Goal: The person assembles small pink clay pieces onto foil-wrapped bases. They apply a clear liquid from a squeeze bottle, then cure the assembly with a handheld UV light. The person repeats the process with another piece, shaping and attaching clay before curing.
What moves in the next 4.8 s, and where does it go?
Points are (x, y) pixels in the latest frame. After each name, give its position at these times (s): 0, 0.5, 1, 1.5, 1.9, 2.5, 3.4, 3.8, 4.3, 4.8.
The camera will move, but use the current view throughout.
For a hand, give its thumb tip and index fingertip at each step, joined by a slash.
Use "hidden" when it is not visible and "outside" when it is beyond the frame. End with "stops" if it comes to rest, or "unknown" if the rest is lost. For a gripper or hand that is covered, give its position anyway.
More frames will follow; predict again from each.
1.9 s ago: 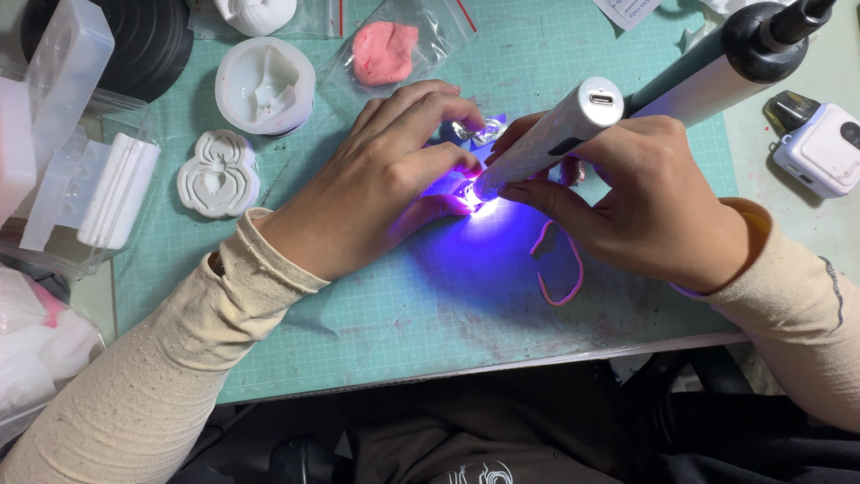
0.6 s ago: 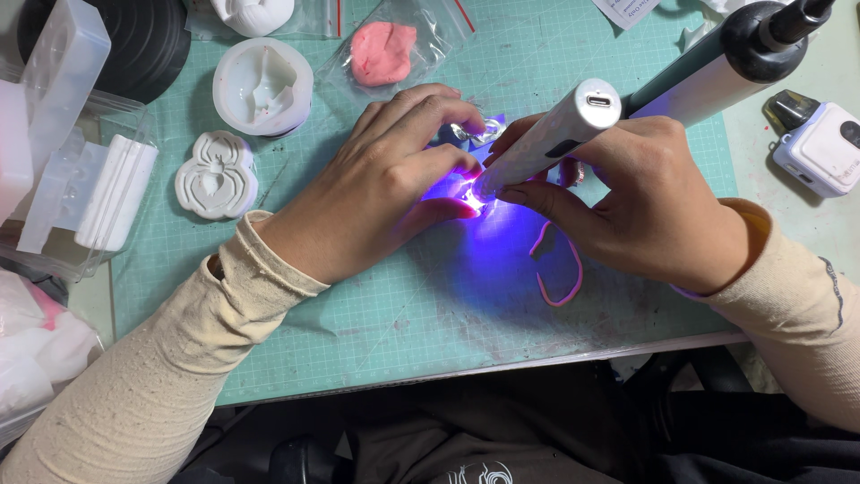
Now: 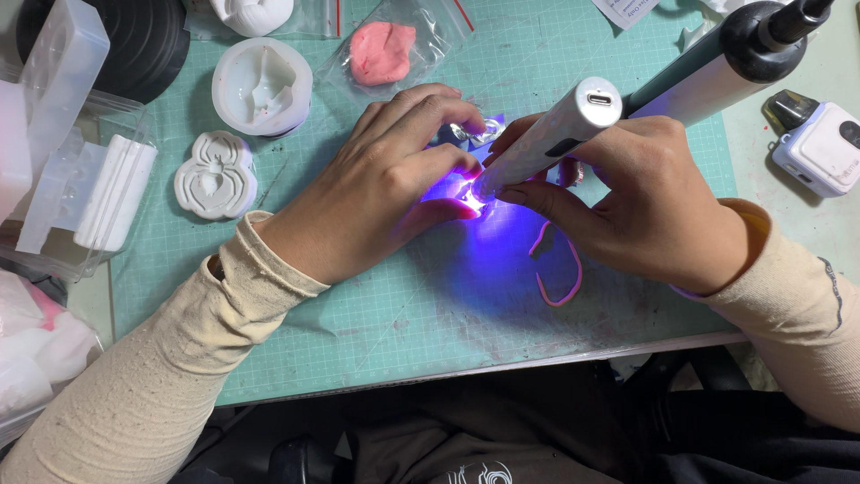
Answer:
white handheld UV light: (544, 142) (544, 144) (545, 143) (542, 144) (544, 141) (544, 143) (546, 143) (569, 100) (521, 152) (497, 133)
foil base with pink clay: (473, 198) (472, 199) (472, 198) (472, 198) (473, 198) (473, 198) (473, 194) (470, 174) (399, 46) (440, 90)
left hand: (466, 217)/(468, 171) (461, 220)/(468, 171) (459, 213)/(468, 169) (464, 217)/(468, 171) (467, 217)/(468, 171) (463, 214)/(470, 167) (460, 210)/(466, 172) (463, 197)/(460, 159) (398, 95)/(362, 33) (394, 124)/(452, 91)
right hand: (509, 198)/(506, 153) (508, 200)/(508, 155) (508, 200)/(510, 154) (511, 200)/(509, 149) (511, 200)/(508, 152) (511, 199)/(511, 151) (513, 197)/(513, 153) (538, 162)/(545, 120) (523, 186)/(528, 138) (521, 182)/(527, 94)

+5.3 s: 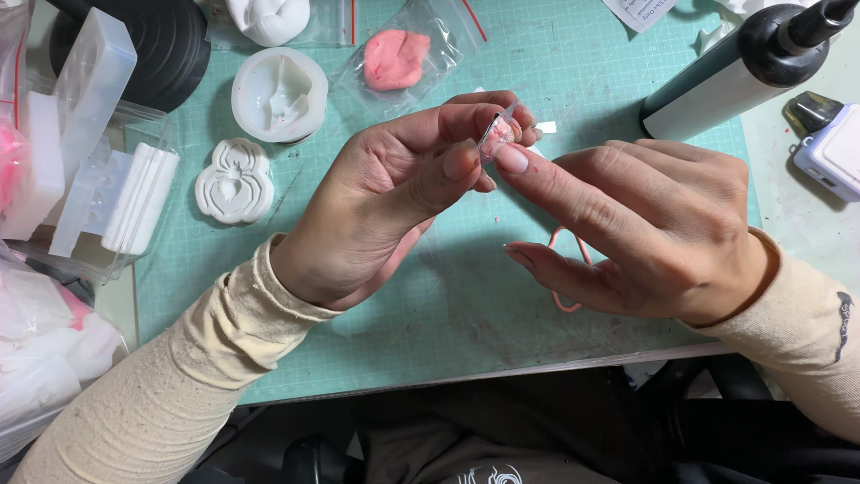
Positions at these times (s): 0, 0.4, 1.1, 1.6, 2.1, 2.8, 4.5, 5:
foil base with pink clay: (496, 134) (506, 150) (533, 186) (533, 189) (518, 162) (428, 126) (431, 188) (431, 188)
left hand: (468, 158)/(515, 141) (502, 197)/(486, 127) (492, 202)/(505, 166) (501, 208)/(509, 167) (496, 196)/(511, 141) (430, 129)/(416, 116) unknown
right hand: (518, 233)/(506, 148) (568, 196)/(551, 155) (532, 202)/(529, 178) (542, 207)/(530, 181) (540, 193)/(522, 186) (560, 172)/(530, 170) (605, 171)/(583, 156) (840, 261)/outside

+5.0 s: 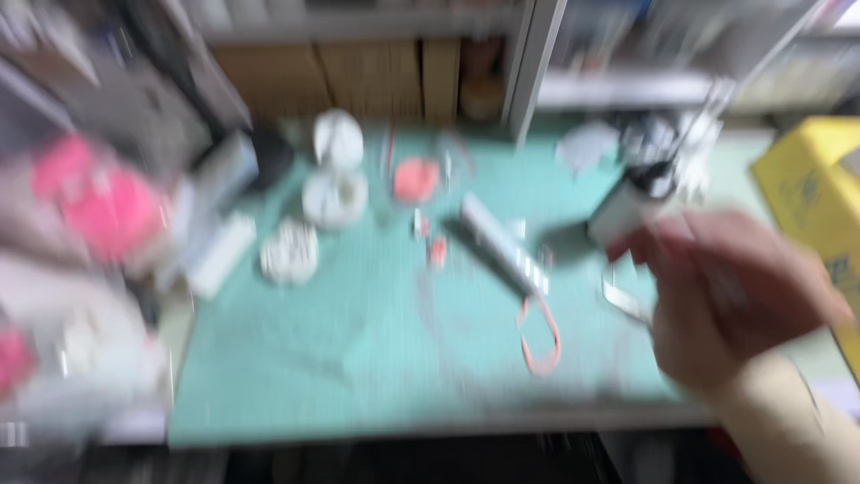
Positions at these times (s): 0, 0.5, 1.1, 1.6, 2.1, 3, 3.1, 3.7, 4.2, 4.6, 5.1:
white handheld UV light: (504, 246) (504, 246) (504, 246) (504, 246) (492, 237) (567, 172) (561, 180) (533, 208) (495, 195) stops
small foil-wrapped base: hidden (533, 253) (533, 253) (533, 253) (533, 253) (533, 253) (533, 253) (501, 269) (487, 278) stops
thin pink clay strip: (554, 332) (554, 332) (554, 332) (554, 332) (554, 332) (554, 332) (554, 332) (554, 332) (554, 332) (550, 335) (519, 313)
left hand: (84, 282)/(32, 267) (131, 241)/(93, 226) (131, 244)/(97, 234) (128, 293)/(86, 295) (88, 351)/(24, 384) (469, 231)/(482, 218) (477, 233)/(492, 222) (489, 273)/(485, 262) (467, 243)/(447, 229) (466, 229)/(448, 217) (484, 252)/(480, 266)
right hand: (660, 238)/(662, 225) (714, 256)/(740, 238) (704, 268)/(741, 248) (738, 252)/(792, 217) (491, 263)/(495, 220) (558, 211)/(568, 160) (552, 212)/(562, 160) (537, 235)/(534, 189) (519, 311)/(508, 296) (512, 307)/(504, 292) (498, 273)/(495, 230)

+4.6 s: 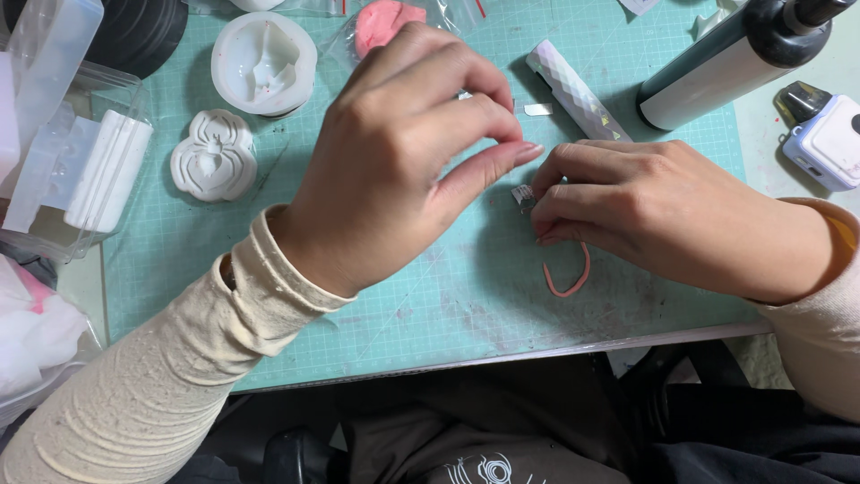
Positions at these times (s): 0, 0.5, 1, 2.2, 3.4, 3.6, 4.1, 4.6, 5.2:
thin pink clay strip: (586, 253) (558, 235) (554, 227) (560, 150) (548, 155) (566, 145) (569, 153) (577, 148) (576, 149)
left hand: (526, 153)/(503, 137) (541, 180)/(527, 192) (534, 189)/(534, 196) (529, 131)/(541, 129) (538, 141)/(532, 144) (533, 137)/(536, 136) (541, 146)/(551, 147) (537, 139)/(556, 137) (542, 136)/(561, 137)
right hand: (560, 238)/(550, 219) (549, 200)/(552, 140) (538, 199)/(546, 132) (565, 168)/(558, 140) (544, 171)/(564, 148) (568, 155)/(590, 132) (581, 163)/(606, 128) (582, 161)/(602, 128) (581, 154)/(596, 124)

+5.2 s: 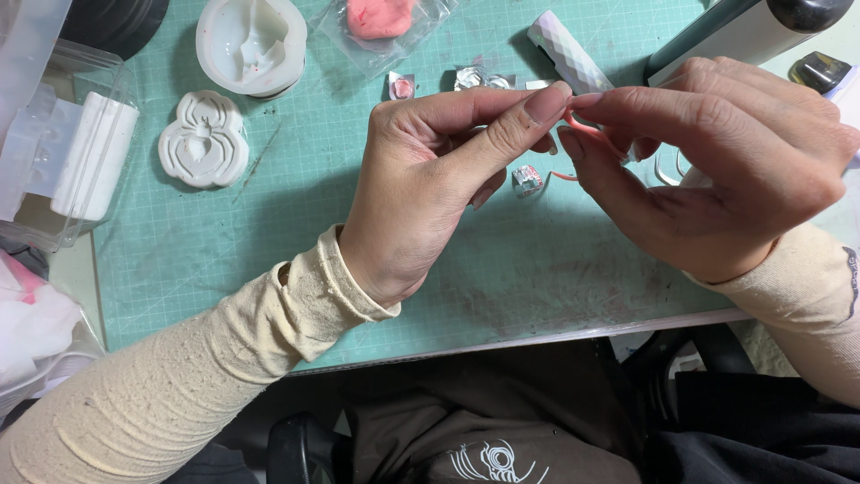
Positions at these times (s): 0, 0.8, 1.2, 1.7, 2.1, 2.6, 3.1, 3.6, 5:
thin pink clay strip: (579, 126) (574, 114) (558, 118) (564, 129) (575, 145) (596, 139) (591, 142) (587, 138) (591, 134)
left hand: (542, 111)/(563, 112) (547, 126)/(545, 136) (554, 135)/(557, 137) (552, 157)/(563, 144) (553, 173)/(571, 160) (565, 150)/(575, 144) (564, 148)/(567, 145) (555, 147)/(576, 134) (561, 159)/(574, 144)
right hand: (584, 130)/(599, 98) (592, 137)/(607, 101) (583, 154)/(586, 110) (583, 163)/(598, 121) (594, 173)/(614, 136) (595, 167)/(620, 127) (602, 154)/(616, 120) (604, 154)/(625, 133) (604, 159)/(624, 128)

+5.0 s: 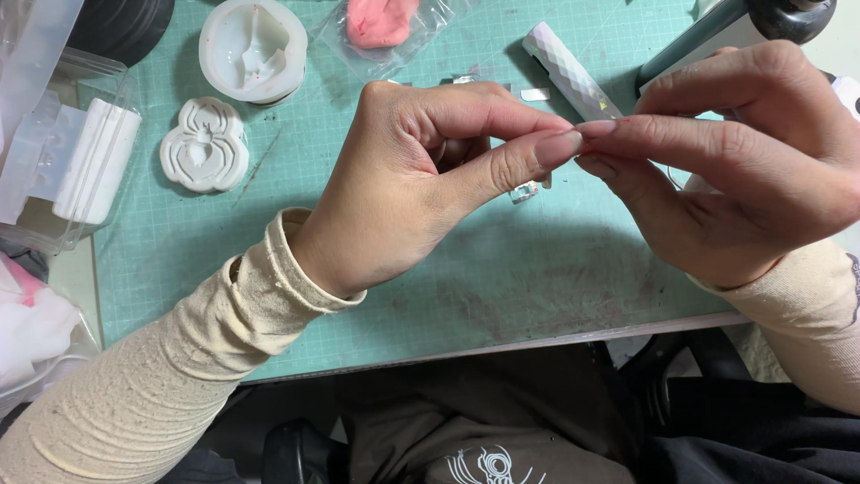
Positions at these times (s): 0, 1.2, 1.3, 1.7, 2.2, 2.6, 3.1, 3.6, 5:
thin pink clay strip: (578, 137) (579, 128) (578, 124) (577, 127) (586, 132) (595, 133) (571, 125) (568, 125) (566, 106)
left hand: (548, 160)/(561, 146) (546, 152)/(548, 149) (548, 141)/(551, 141) (551, 156)/(563, 131) (559, 156)/(568, 139) (557, 171)/(569, 143) (555, 144)/(563, 129) (554, 152)/(567, 126) (544, 136)/(553, 128)
right hand: (592, 161)/(609, 131) (603, 149)/(618, 122) (601, 151)/(613, 122) (599, 145)/(608, 116) (588, 157)/(620, 118) (630, 157)/(630, 123) (602, 142)/(611, 115) (594, 146)/(601, 113) (561, 142)/(593, 85)

